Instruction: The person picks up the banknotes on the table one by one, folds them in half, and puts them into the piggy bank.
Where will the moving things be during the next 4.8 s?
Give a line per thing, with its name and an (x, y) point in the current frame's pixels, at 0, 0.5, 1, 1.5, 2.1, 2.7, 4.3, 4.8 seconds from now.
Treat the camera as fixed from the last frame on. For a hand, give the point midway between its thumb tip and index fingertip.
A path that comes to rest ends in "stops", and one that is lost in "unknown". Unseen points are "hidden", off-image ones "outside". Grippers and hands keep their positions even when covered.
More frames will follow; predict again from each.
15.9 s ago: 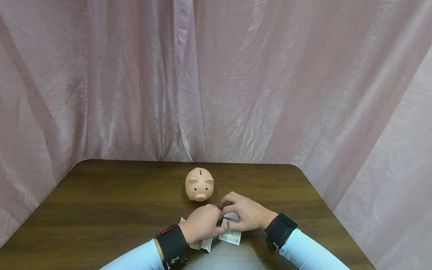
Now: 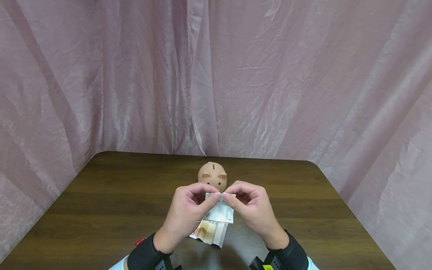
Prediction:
pale green banknote: (220, 208) (221, 209) (218, 195) (224, 189) (223, 206) (223, 209) (221, 199) (226, 193)

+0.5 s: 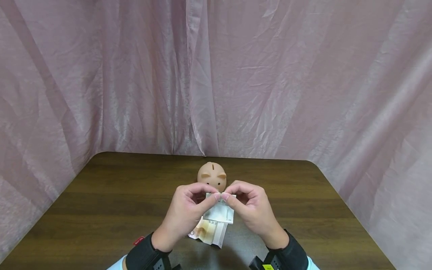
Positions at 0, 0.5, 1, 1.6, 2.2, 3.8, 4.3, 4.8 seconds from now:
pale green banknote: (220, 208) (218, 194) (224, 188) (222, 206) (223, 208) (220, 198) (225, 192) (222, 204)

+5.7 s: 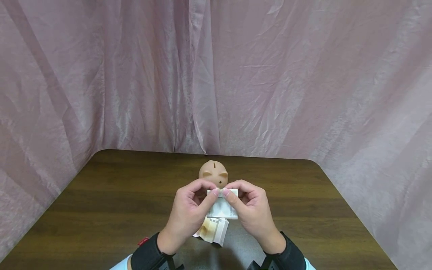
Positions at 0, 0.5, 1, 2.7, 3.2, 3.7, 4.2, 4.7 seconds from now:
pale green banknote: (222, 204) (223, 202) (222, 199) (221, 204) (220, 205) (217, 200) (224, 194) (223, 200)
right hand: (222, 191) (227, 188) (229, 185) (224, 191) (222, 192) (223, 195) (232, 189) (230, 197)

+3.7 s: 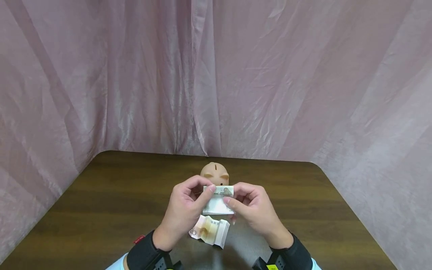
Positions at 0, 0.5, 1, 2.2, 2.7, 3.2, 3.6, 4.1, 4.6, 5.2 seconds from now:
pale green banknote: (218, 200) (225, 194) (225, 201) (224, 198) (224, 194) (222, 196) (223, 197) (224, 201) stops
left hand: (214, 188) (212, 188) (215, 197) (215, 192) (213, 188) unknown
right hand: (224, 196) (233, 190) (231, 197) (227, 196) (231, 190) (230, 192) (229, 194) (227, 196) (224, 199) (223, 198)

